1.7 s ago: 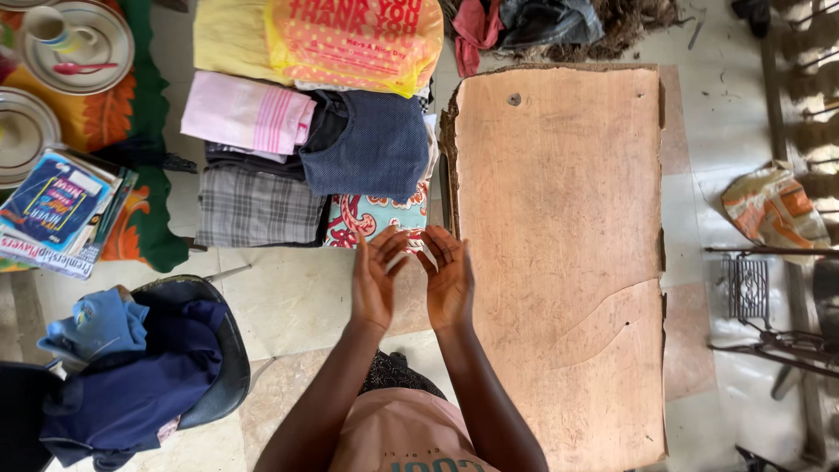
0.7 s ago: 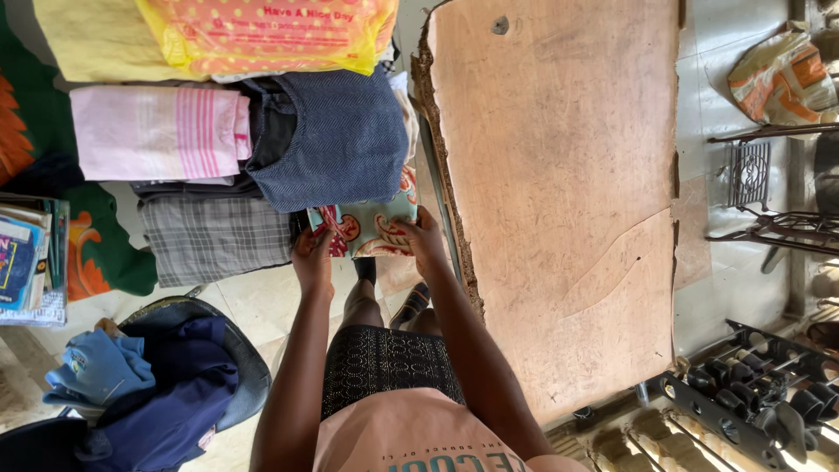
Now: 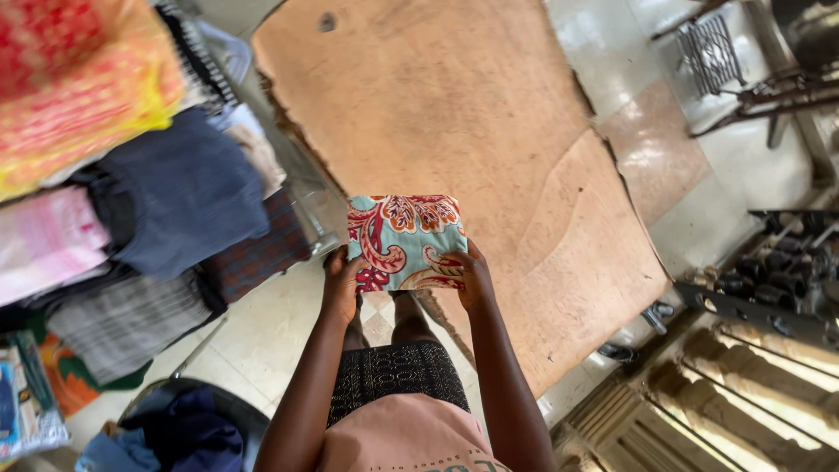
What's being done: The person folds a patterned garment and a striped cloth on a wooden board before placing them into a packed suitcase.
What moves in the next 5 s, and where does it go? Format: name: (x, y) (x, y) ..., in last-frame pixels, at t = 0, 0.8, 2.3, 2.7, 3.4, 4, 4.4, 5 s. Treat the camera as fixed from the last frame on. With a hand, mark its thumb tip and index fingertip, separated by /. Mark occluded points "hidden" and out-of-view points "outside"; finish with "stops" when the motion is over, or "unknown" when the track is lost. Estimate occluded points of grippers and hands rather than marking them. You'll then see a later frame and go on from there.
turquoise and red floral patterned cloth: (406, 243) (514, 214) (520, 198) (522, 208) (506, 223) (502, 211) (495, 209) (502, 205)
left hand: (364, 259)/(364, 244) (475, 205)/(474, 187) (492, 186)/(485, 176) (487, 171)/(475, 162) (443, 162)/(431, 156) (443, 159)/(421, 155) (443, 156)/(430, 151) (423, 107)/(412, 104)
right hand: (449, 255)/(446, 235) (594, 275)/(592, 259) (523, 209)/(515, 207) (549, 238)/(540, 234) (550, 285)/(556, 280) (508, 233)/(547, 234) (523, 254)/(524, 248) (561, 298)/(563, 292)

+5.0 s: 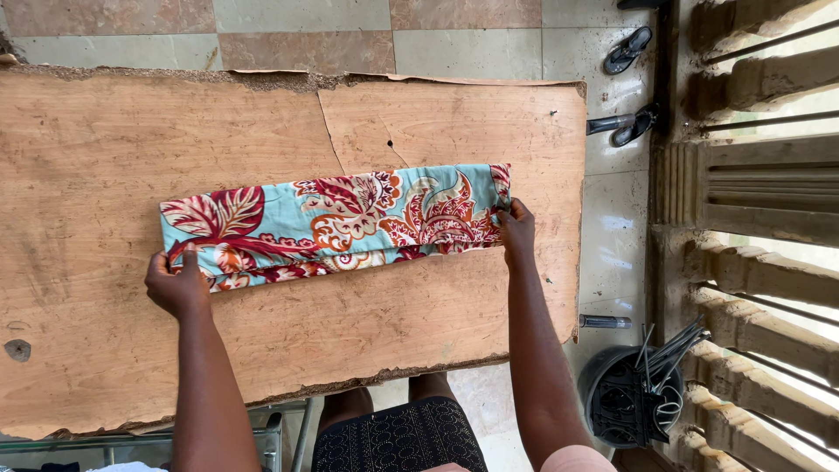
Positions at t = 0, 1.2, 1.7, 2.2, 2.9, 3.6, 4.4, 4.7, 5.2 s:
turquoise and red floral patterned cloth: (338, 226) (334, 229) (314, 215) (316, 161) (323, 155) (347, 189) (325, 197) (297, 170) (286, 145)
left hand: (191, 245)/(182, 254) (215, 251)/(219, 257) (165, 184)/(178, 189) (169, 108)/(176, 108) (229, 207)/(225, 196) (232, 267)/(232, 256) (258, 252)/(225, 238) (277, 230)/(231, 209) (279, 237)/(253, 216)
right hand: (498, 210)/(493, 202) (432, 235)/(429, 224) (458, 163)/(457, 159) (451, 82)/(448, 75) (452, 180)/(446, 168) (497, 278)/(491, 269) (324, 240)/(322, 222) (226, 186)/(213, 149) (198, 109)/(192, 73)

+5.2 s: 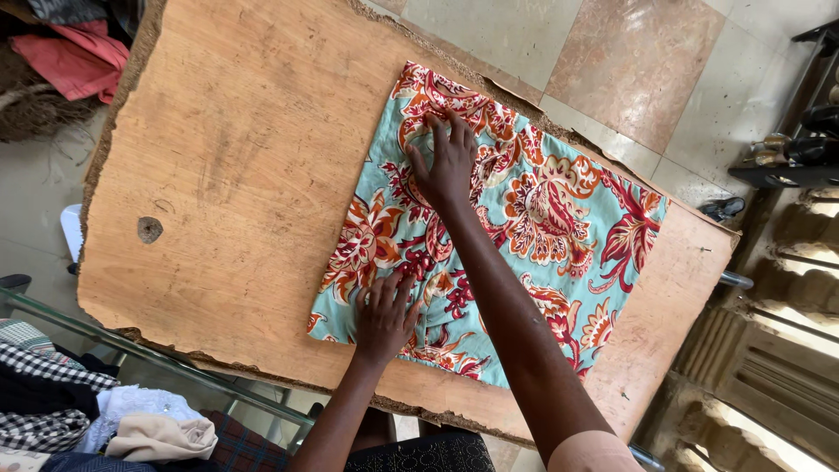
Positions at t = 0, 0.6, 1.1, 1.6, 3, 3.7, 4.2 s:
turquoise and red floral patterned cloth: (485, 229) (489, 218) (490, 212) (478, 215) (469, 213) stops
left hand: (421, 302)/(407, 271) (432, 297)/(421, 286) (431, 308)/(429, 298) (440, 313)/(440, 301) (393, 232)/(382, 195) (403, 228)/(387, 184) (399, 233)/(395, 196)
right hand: (411, 148)/(429, 117) (418, 134)/(437, 101) (499, 141)/(505, 138) (493, 129)/(514, 117) (429, 127)/(456, 95) (463, 172)/(490, 146) (425, 239)/(445, 215)

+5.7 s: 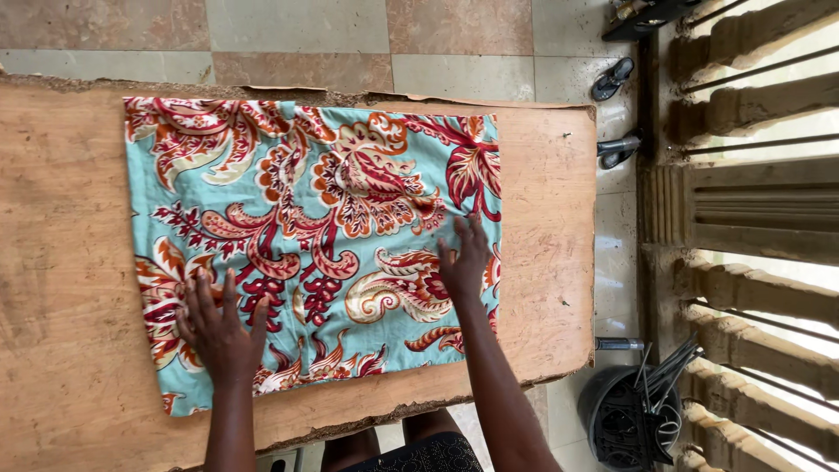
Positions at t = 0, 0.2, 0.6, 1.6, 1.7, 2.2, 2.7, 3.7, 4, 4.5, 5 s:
turquoise and red floral patterned cloth: (321, 246) (321, 246) (321, 246) (317, 256) (312, 257) (304, 254) (297, 269) (287, 218) (287, 216) (274, 202) (274, 202)
left hand: (266, 301)/(230, 272) (262, 302)/(225, 276) (256, 308)/(216, 287) (189, 402)/(178, 414) (182, 406)/(170, 415) (190, 424)/(166, 423) (171, 445)/(146, 447) (146, 275)/(133, 263) (142, 272)/(133, 262) (188, 280)/(166, 266) (250, 277)/(219, 244)
right hand: (439, 241)/(457, 218) (456, 234)/(472, 212) (444, 227)/(455, 205) (365, 396)/(361, 376) (372, 390)/(368, 377) (392, 377)/(379, 365) (451, 352)/(446, 344) (463, 228)/(455, 220) (465, 221)/(457, 216) (413, 237)/(411, 222) (374, 254)/(391, 215)

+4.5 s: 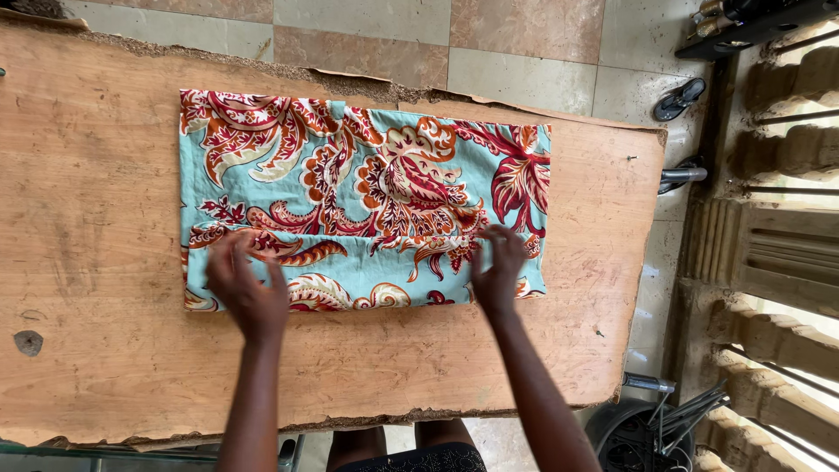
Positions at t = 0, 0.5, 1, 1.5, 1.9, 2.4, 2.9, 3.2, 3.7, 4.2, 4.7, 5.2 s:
turquoise and red floral patterned cloth: (364, 207) (364, 207) (364, 207) (364, 207) (364, 207) (383, 192) (382, 218) (378, 249) (371, 262) stops
left hand: (268, 252)/(253, 236) (322, 260)/(300, 224) (254, 254)/(201, 233) (293, 231)/(254, 199) (272, 208)/(250, 191) (265, 116)/(272, 84) (217, 182)/(221, 177) (222, 280)/(233, 272) (218, 315)/(220, 306) (211, 322)/(218, 307) (365, 249)/(358, 214) (269, 254)/(231, 220)
right hand: (477, 250)/(479, 235) (436, 259)/(459, 225) (505, 239)/(543, 218) (485, 253)/(511, 223) (521, 203)/(535, 187) (532, 141)/(532, 116) (558, 190)/(557, 184) (549, 264)/(547, 258) (538, 310)/(532, 303) (540, 300)/(530, 294) (381, 256)/(397, 216) (430, 254)/(463, 220)

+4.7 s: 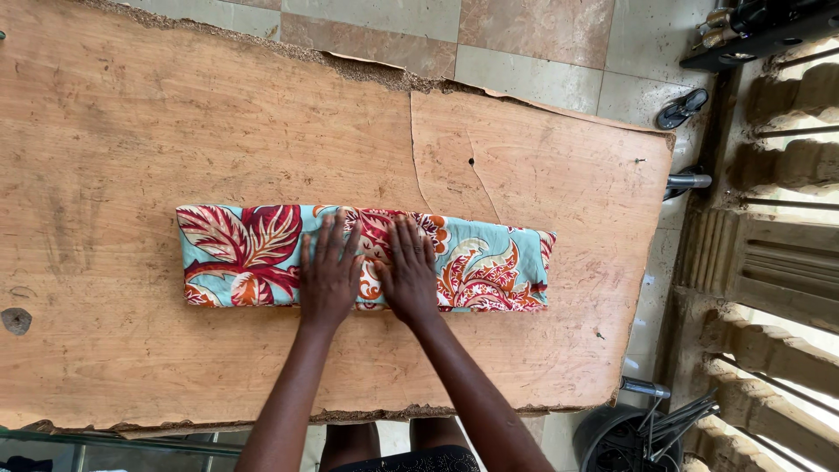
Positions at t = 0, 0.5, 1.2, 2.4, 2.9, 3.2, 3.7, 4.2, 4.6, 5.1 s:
turquoise and red floral patterned cloth: (367, 260) (367, 260) (387, 255) (410, 213) (418, 213) (416, 218) (417, 226) (416, 246) (415, 253) (440, 254)
left hand: (360, 255)/(355, 220) (264, 255)/(228, 220) (220, 237)/(200, 238) (299, 218)/(290, 198) (280, 189)/(264, 178) (298, 196)/(280, 190) (299, 199)/(288, 211) (299, 205)/(288, 215) (304, 243)/(293, 235) (331, 249)/(338, 238)
right hand: (375, 262)/(393, 223) (424, 262)/(457, 229) (280, 254)/(294, 210) (349, 178)/(321, 176) (354, 208)/(359, 195) (329, 206)/(350, 169) (313, 223)/(346, 182) (319, 243)/(353, 203) (311, 264)/(351, 225) (383, 271)/(395, 234)

